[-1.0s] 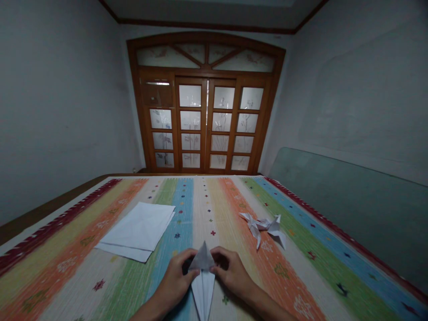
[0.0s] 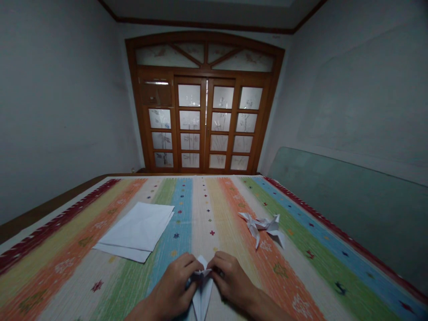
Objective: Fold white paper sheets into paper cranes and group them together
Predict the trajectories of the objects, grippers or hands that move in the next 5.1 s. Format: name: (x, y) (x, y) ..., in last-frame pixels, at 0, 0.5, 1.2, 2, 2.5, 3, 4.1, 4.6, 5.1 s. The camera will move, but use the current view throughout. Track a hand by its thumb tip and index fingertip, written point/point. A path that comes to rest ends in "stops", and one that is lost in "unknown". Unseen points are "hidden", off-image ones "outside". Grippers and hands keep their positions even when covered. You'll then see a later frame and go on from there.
partly folded white paper crane: (203, 284) (203, 283) (205, 284) (202, 282) (202, 261) (201, 260) (201, 261) (200, 265) (205, 267)
left hand: (195, 280)/(205, 279) (197, 280)/(209, 276) (194, 292)/(215, 279) (197, 291)/(203, 284) (194, 270)/(198, 270) (189, 270)/(197, 275) (194, 273)/(199, 264) (190, 265)/(199, 264) (193, 289)/(203, 284)
right hand: (213, 273)/(207, 275) (216, 275)/(207, 271) (215, 275)/(210, 282) (216, 305)/(209, 312) (217, 284)/(210, 285) (217, 284)/(211, 286) (213, 273)/(209, 274) (214, 270)/(206, 268) (219, 262)/(207, 262)

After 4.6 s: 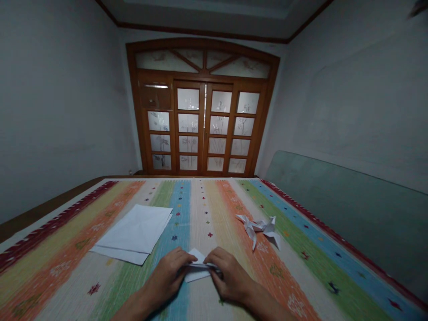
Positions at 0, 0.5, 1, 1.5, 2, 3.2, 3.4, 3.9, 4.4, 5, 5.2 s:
partly folded white paper crane: (197, 267) (203, 269) (206, 276) (203, 275) (202, 276) (202, 281) stops
left hand: (188, 267)/(197, 266) (191, 291)/(201, 285) (189, 302)/(208, 282) (193, 280)/(201, 256) (190, 279)/(197, 259) (193, 283)/(197, 283) (191, 281)/(193, 279) (186, 275)/(190, 268) stops
right hand: (212, 272)/(204, 269) (216, 264)/(205, 264) (218, 269)/(205, 263) (211, 275)/(209, 250) (213, 274)/(207, 258) (210, 285)/(207, 279) (209, 288)/(209, 266) (214, 283)/(211, 264) (215, 272)/(212, 263) (217, 284)/(214, 281) (219, 283)/(214, 285)

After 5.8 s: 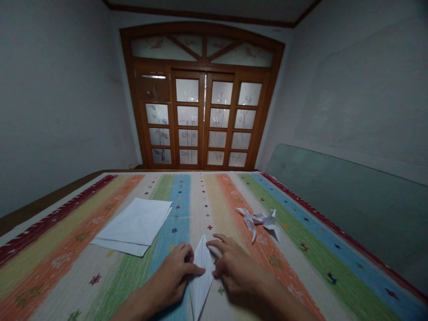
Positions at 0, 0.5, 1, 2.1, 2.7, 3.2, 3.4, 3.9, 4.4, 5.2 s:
partly folded white paper crane: (202, 276) (202, 277) (202, 276) (201, 273) (201, 272) (203, 262) (204, 262) (202, 269) stops
left hand: (192, 271)/(209, 275) (188, 277)/(216, 272) (188, 271)/(211, 273) (191, 276)/(190, 266) (192, 269)/(192, 262) (192, 262)/(197, 257) (189, 260)/(192, 249) (183, 258)/(194, 264) (190, 276)/(201, 266) (193, 267)/(200, 255)
right hand: (219, 278)/(212, 281) (220, 272)/(213, 278) (221, 269)/(212, 278) (207, 280)/(209, 259) (210, 270)/(207, 259) (213, 257)/(209, 254) (219, 254)/(216, 248) (217, 260)/(206, 257) (220, 274)/(204, 264) (211, 263)/(204, 253)

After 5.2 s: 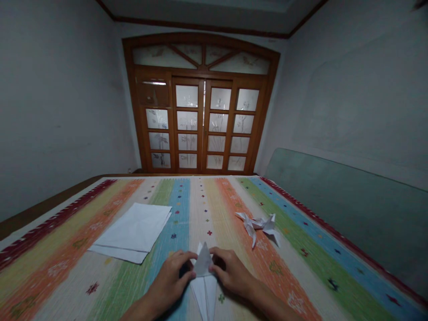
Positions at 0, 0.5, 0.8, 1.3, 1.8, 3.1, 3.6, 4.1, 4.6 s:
left hand: (193, 274)/(199, 262) (190, 270)/(195, 259) (191, 268)/(195, 260) (190, 273)/(195, 260) (192, 274)/(198, 272) (186, 278)/(200, 283) (182, 277)/(194, 284) (191, 273)/(191, 275) (193, 278)/(193, 272)
right hand: (211, 270)/(204, 259) (216, 273)/(205, 242) (214, 275)/(204, 245) (214, 274)/(204, 248) (214, 273)/(204, 259) (223, 275)/(214, 280) (226, 274)/(214, 279) (209, 278)/(213, 269) (211, 277)/(210, 264)

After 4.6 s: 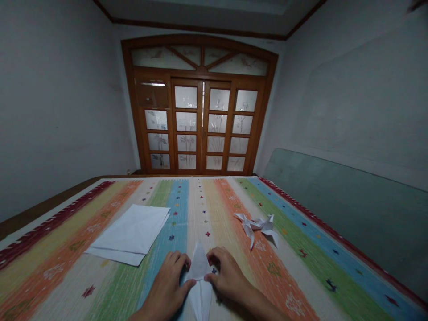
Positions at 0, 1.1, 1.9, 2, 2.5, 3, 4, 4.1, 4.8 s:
partly folded white paper crane: (200, 280) (202, 268) (200, 266) (199, 266) (195, 265) (196, 265) (199, 286) (198, 288) (197, 290)
left hand: (191, 280)/(191, 274) (193, 271)/(194, 258) (190, 265)/(191, 258) (191, 264)/(189, 257) (188, 256)/(191, 253) (193, 262)/(187, 263) (192, 274)/(195, 275) (191, 273)/(196, 275) (190, 281)/(195, 288)
right hand: (209, 279)/(208, 266) (208, 257)/(212, 259) (206, 257)/(209, 256) (206, 257)/(209, 252) (200, 267)/(212, 235) (195, 274)/(210, 243) (205, 274)/(201, 272) (206, 273)/(202, 274) (207, 288)/(200, 286)

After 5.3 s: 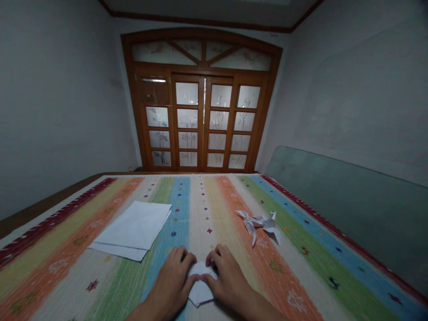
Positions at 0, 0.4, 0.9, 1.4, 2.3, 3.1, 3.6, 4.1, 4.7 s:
partly folded white paper crane: (200, 284) (201, 285) (202, 273) (202, 260) (203, 265) (201, 268) (201, 272) (204, 274) (205, 277)
left hand: (193, 273)/(198, 266) (192, 275)/(195, 273) (192, 268)/(197, 270) (189, 265)/(196, 272) (194, 273)/(198, 273) stops
right hand: (206, 278)/(207, 267) (209, 281)/(206, 267) (212, 265)/(207, 266) (214, 263)/(209, 269) (208, 276)/(209, 275) (208, 277)/(206, 273) (210, 279)/(201, 268) (210, 268)/(200, 262) (212, 272)/(200, 268)

